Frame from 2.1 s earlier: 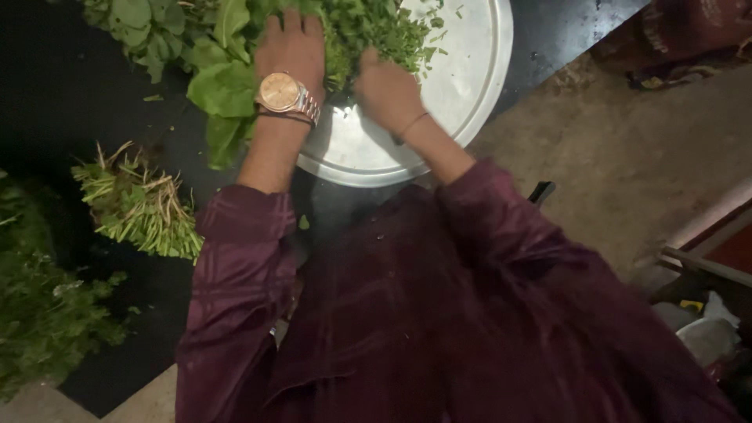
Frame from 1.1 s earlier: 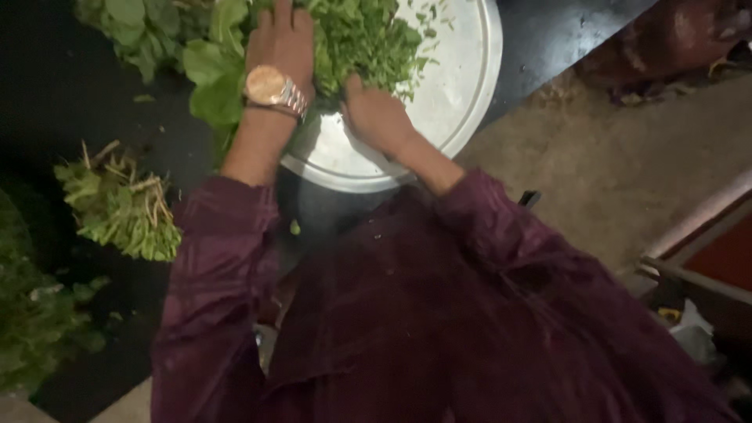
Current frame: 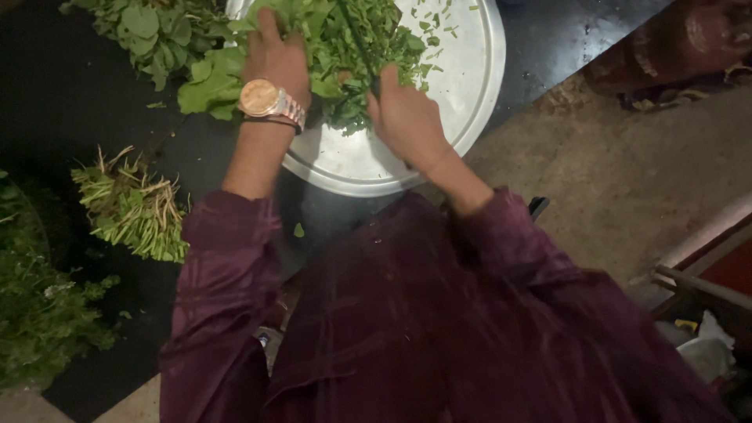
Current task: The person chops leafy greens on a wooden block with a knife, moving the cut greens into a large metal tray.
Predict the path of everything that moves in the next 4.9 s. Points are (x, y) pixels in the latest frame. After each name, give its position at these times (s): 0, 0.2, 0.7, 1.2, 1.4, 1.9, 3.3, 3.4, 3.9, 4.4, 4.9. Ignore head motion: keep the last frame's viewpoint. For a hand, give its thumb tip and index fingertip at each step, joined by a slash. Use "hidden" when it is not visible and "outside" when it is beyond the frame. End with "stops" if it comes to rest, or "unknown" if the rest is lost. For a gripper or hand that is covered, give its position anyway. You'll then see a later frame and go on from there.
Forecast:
long dark-bladed knife: (361, 49) (350, 54) (340, 73) (341, 62) (329, 73) (351, 57) (364, 54) (372, 47) (359, 44) (359, 76) (347, 75)
bright green spinach leaves: (270, 49) (270, 54) (271, 53) (272, 54) (268, 53) (281, 47) (308, 54) (311, 51) (308, 47) (307, 76) (311, 80)
left hand: (290, 67)/(289, 41) (293, 59)/(292, 39) (291, 54)/(291, 34) (291, 60)/(292, 33) (290, 60)/(289, 26) (280, 88)/(275, 12) (291, 89)/(284, 14) (289, 92)/(292, 15) (290, 69)/(283, 4) (304, 98)/(294, 50) (297, 69)/(293, 52)
right hand: (374, 106)/(390, 89) (360, 96)/(368, 85) (357, 108)/(364, 92) (360, 103)/(370, 86) (340, 117)/(349, 97) (370, 116)/(383, 108) (361, 91)/(377, 65) (367, 85)/(384, 65) (365, 96)/(380, 73) (364, 120)/(378, 101) (356, 104)/(363, 81)

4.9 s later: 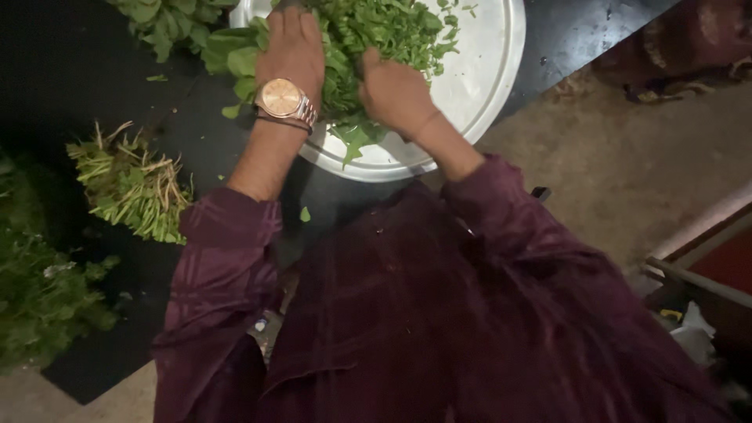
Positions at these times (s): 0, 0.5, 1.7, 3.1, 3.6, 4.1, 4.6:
long dark-bladed knife: (357, 53) (344, 55) (365, 41) (354, 59) (336, 55) (358, 32) (369, 45)
bright green spinach leaves: (320, 56) (318, 55) (328, 36) (324, 44) (324, 44) (333, 28) (339, 36)
left hand: (305, 43)/(302, 25) (302, 38)/(296, 26) (312, 80)/outside (300, 35)/(294, 20) (302, 37)/(297, 20) (295, 11)/outside (306, 53)/(298, 13)
right hand: (365, 84)/(373, 61) (354, 96)/(364, 72) (378, 86)/(394, 58) (367, 108)/(375, 86) (350, 92)/(357, 72) (372, 80)/(386, 61) (375, 96)/(389, 78)

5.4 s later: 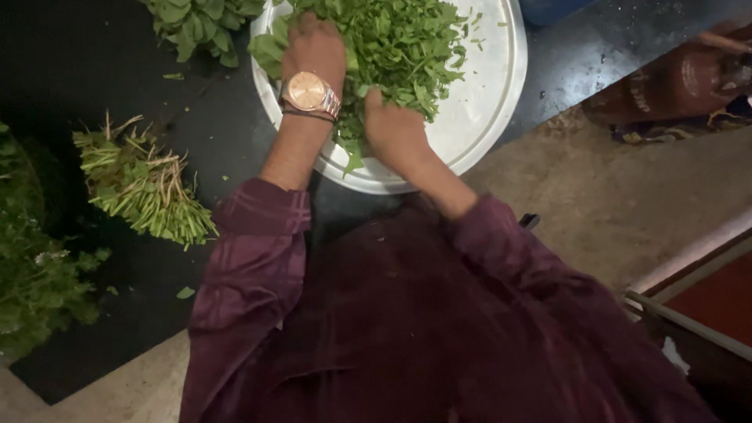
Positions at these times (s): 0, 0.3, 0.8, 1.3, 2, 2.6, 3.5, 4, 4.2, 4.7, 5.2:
long dark-bladed knife: (362, 80) (367, 83) (361, 71) (373, 33) (370, 37) (359, 72) (370, 50) (372, 78) (375, 60) (360, 86) (355, 83)
bright green spinach leaves: (358, 56) (363, 54) (364, 53) (378, 46) (371, 43) (378, 53) (387, 47) (387, 49) (385, 48) (385, 56) (386, 61)
left hand: (322, 39)/(318, 34) (324, 35)/(318, 34) (317, 55)/(318, 33) (329, 47)/(332, 12) (327, 56)/(321, 35) (325, 55)/(324, 38) (342, 73)/(334, 11) (324, 73)/(321, 36) (323, 72)/(322, 57) (323, 61)/(323, 56) (320, 59)/(320, 58)
right hand: (375, 119)/(381, 89) (378, 121)/(387, 96) (363, 111)/(374, 92) (359, 84)/(385, 73) (361, 92)/(388, 57) (375, 124)/(382, 93) (376, 113)/(398, 85) (386, 125)/(393, 105) (390, 110)/(399, 86) (382, 136)/(388, 105) (370, 135)/(377, 98)

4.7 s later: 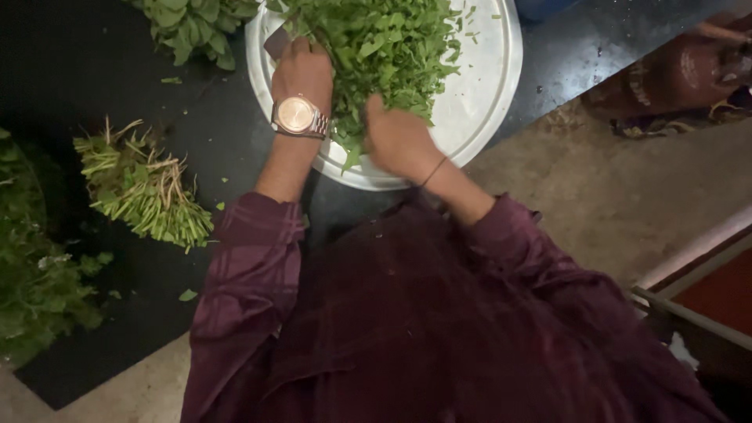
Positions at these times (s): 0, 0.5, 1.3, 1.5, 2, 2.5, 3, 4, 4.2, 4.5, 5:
long dark-bladed knife: (351, 87) (346, 85) (365, 56) (360, 51) (348, 76) (349, 71) (341, 85) (342, 84) (334, 86) (365, 71) (346, 74)
left hand: (314, 63)/(313, 57) (311, 61)/(311, 60) (305, 53)/(304, 34) (321, 70)/(314, 39) (304, 53)/(304, 49) (304, 51)/(306, 49) (299, 58)/(301, 53) (296, 68)/(292, 43) (288, 62)/(288, 48) (291, 70)/(290, 41) (299, 59)/(301, 49)
right hand: (374, 137)/(379, 106) (362, 136)/(369, 99) (387, 105)/(396, 72) (382, 105)/(392, 73) (372, 125)/(376, 93) (372, 108)/(377, 87) (367, 137)/(375, 116) (370, 140)/(377, 116) (365, 137)/(367, 111) (388, 117)/(395, 94) (373, 124)/(376, 93)

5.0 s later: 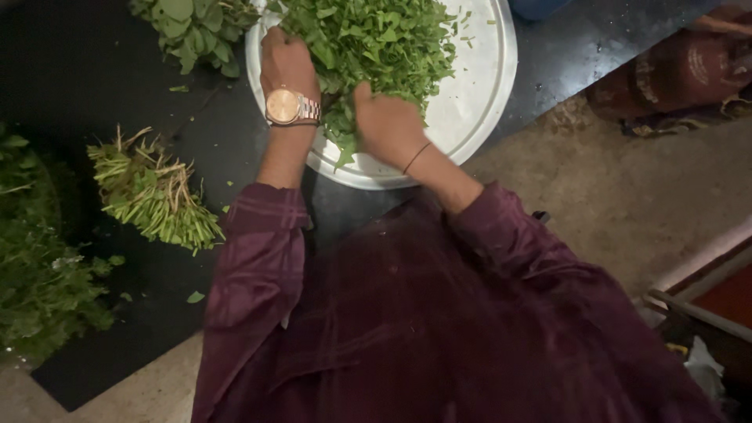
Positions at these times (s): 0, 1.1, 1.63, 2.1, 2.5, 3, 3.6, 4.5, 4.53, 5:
long dark-bladed knife: (337, 73) (413, 47) (481, 43) (504, 51) (507, 49) (468, 57) (460, 62) (467, 59) (467, 60) (386, 66)
bright green spinach leaves: (371, 52) (372, 64) (423, 64) (438, 60) (445, 63) (432, 61) (409, 72) (430, 69) (431, 69) (383, 81)
left hand: (291, 60)/(293, 50) (318, 32)/outside (424, 6)/outside (411, 5)/outside (478, 56)/outside (396, 105)/(379, 45) outside (424, 39)/(436, 0) (417, 54)/(432, 11) (270, 79)/(260, 38)
right hand: (367, 122)/(368, 91) (426, 82)/(435, 59) (480, 107)/(490, 99) (487, 111)/(499, 106) (484, 112)/(497, 106) (456, 121)/(472, 112) (448, 125)/(459, 120) (452, 121)/(465, 120) (452, 120)/(465, 120) (397, 119)/(414, 105)

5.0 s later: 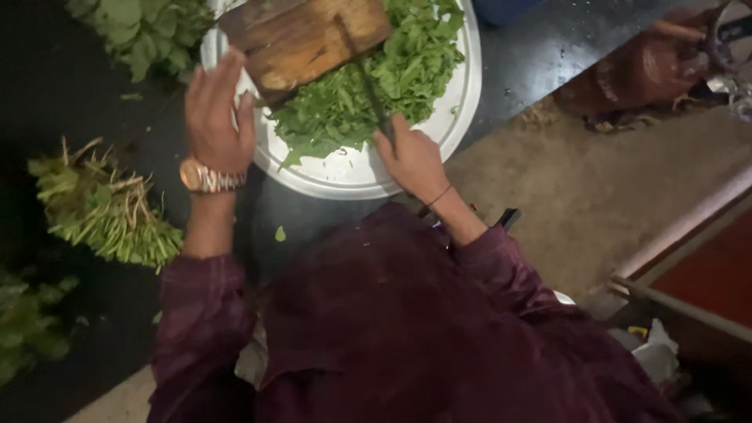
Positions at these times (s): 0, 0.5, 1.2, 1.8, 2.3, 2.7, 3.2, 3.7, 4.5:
long dark-bladed knife: (367, 82) (414, 91) (397, 78) (250, 161) (229, 174) (249, 172) (234, 159) (208, 208) (219, 168)
bunch of grey-green leafy greens: (141, 29) (149, 25) (154, 120) (190, 183) (201, 190) (209, 180) (194, 202) (182, 231) (183, 241)
left hand: (247, 93)/(238, 52) (193, 11)/(150, 5) (180, 155)/(156, 141) (245, 200)/(151, 152) (262, 194)/(163, 152) (243, 185)/(176, 160) (250, 205)/(165, 190) (235, 231)/(148, 226) (233, 235)/(141, 234)
right hand: (378, 135)/(394, 122) (402, 135)/(405, 142) (393, 133)/(398, 136) (284, 195)/(281, 167) (280, 197)/(274, 176) (287, 189)/(286, 173) (284, 191)/(278, 162) (271, 231)/(264, 206) (265, 202)/(263, 178)

